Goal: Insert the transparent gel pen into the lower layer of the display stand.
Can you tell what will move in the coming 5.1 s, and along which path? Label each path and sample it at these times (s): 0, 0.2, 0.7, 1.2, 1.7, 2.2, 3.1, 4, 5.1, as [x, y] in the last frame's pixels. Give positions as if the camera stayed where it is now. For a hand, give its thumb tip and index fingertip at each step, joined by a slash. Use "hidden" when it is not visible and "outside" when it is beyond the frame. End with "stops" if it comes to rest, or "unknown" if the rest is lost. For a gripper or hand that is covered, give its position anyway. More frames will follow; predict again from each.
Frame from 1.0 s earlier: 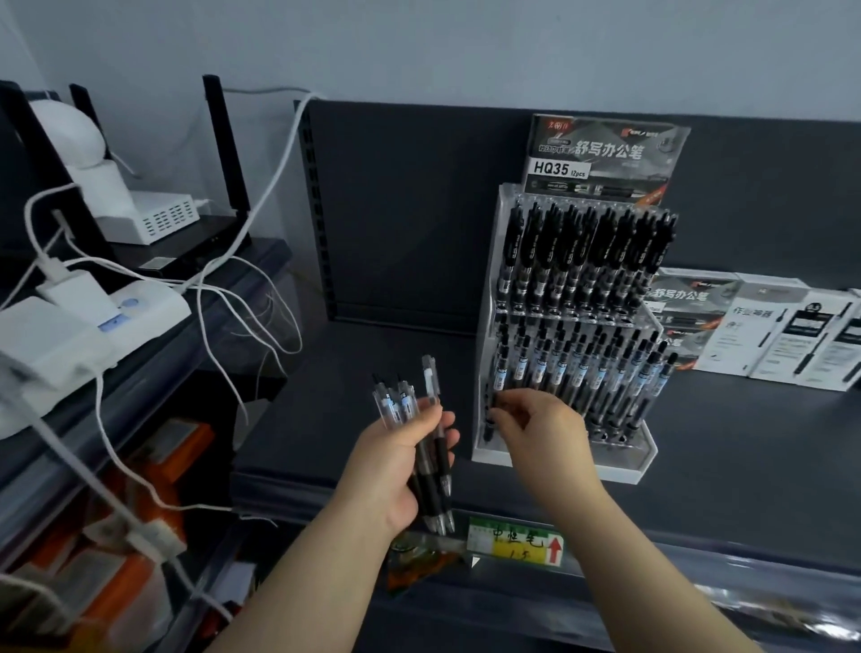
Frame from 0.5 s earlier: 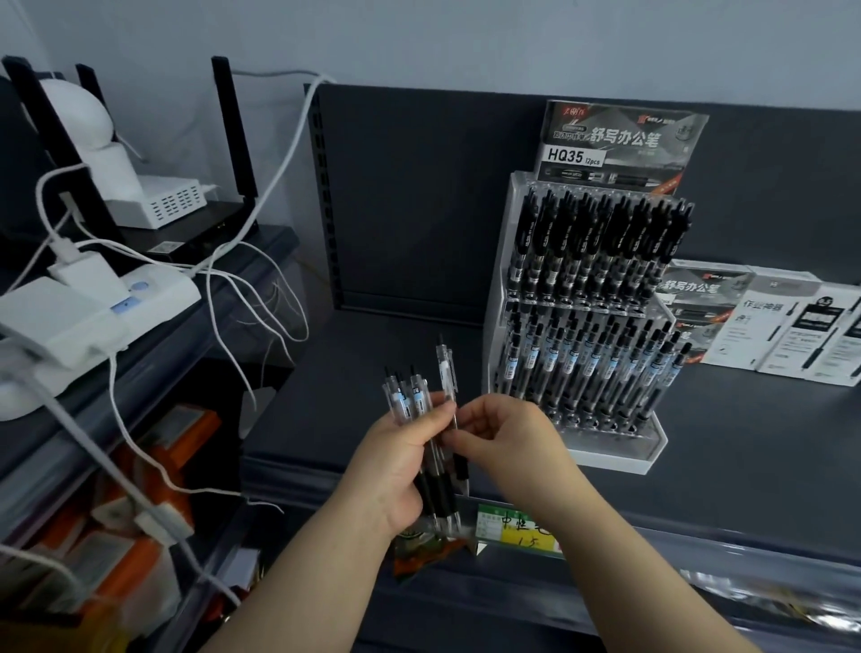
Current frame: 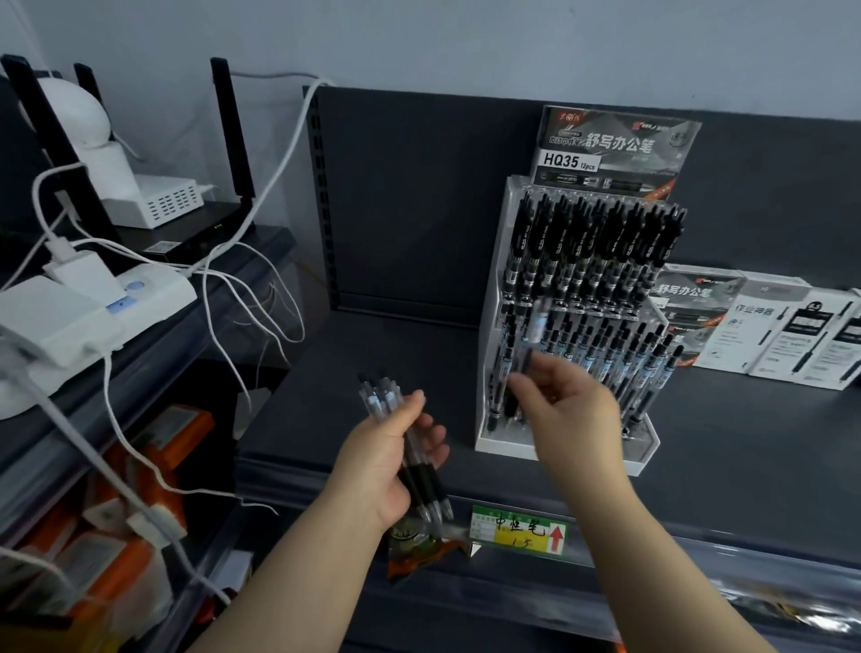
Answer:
bunch of transparent gel pens: [408, 451] [418, 445] [427, 439] [430, 434] [432, 430] [445, 437] [485, 479] [493, 474] hidden
transparent gel pen: [525, 361] [538, 364] [522, 386] stops
transparent gel pen: hidden hidden hidden [451, 429] [523, 372] [544, 384] stops
transparent gel pen: hidden hidden hidden hidden hidden hidden [503, 461] [562, 380] [564, 393]
left hand: [430, 394]/[431, 396] [423, 389]/[439, 399] [445, 395]/[453, 393] [466, 383]/[467, 381] [446, 373]/[465, 375] [455, 400]/[467, 389] [502, 429]/[514, 415] [500, 415]/[504, 418] [519, 410]/[533, 403]
right hand: [512, 372]/[516, 358] [530, 366]/[533, 354] [514, 398]/[517, 406] [470, 413]/[480, 409] [515, 379]/[511, 382] [545, 382]/[543, 370] [512, 462]/[515, 453] [578, 381]/[570, 367] [548, 426]/[547, 424]

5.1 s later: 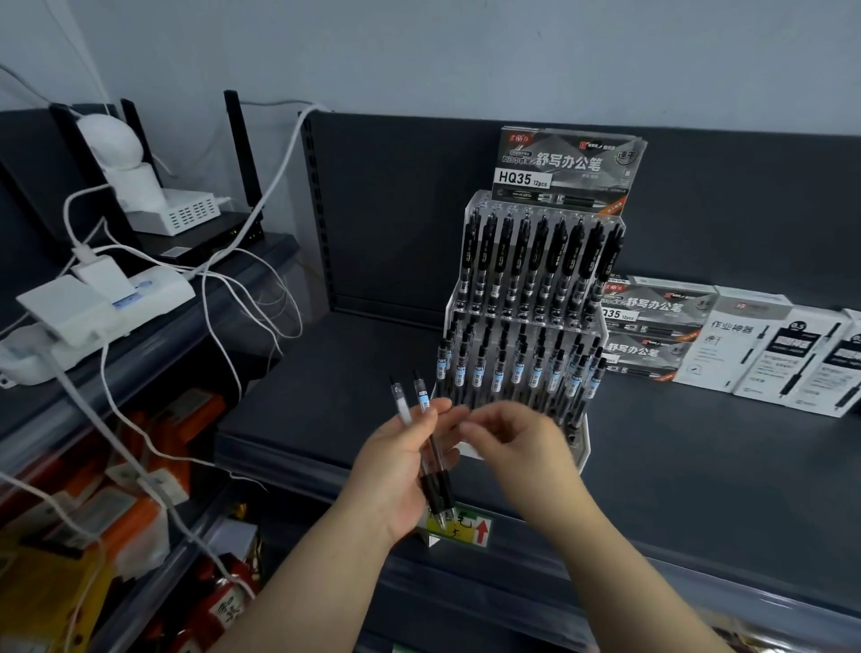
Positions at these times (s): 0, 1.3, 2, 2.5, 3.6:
transparent gel pen: [433, 442] [511, 400] stops
transparent gel pen: [417, 452] [428, 436] [481, 440] [537, 390] [528, 404]
left hand: [438, 408]/[456, 403] [430, 387]/[439, 393] [495, 413]/[490, 412] [429, 401]/[425, 381] [446, 415]/[432, 379]
right hand: [462, 425]/[462, 422] [509, 406]/[509, 397] [468, 448]/[474, 445] [533, 390]/[533, 386] [527, 415]/[526, 400]

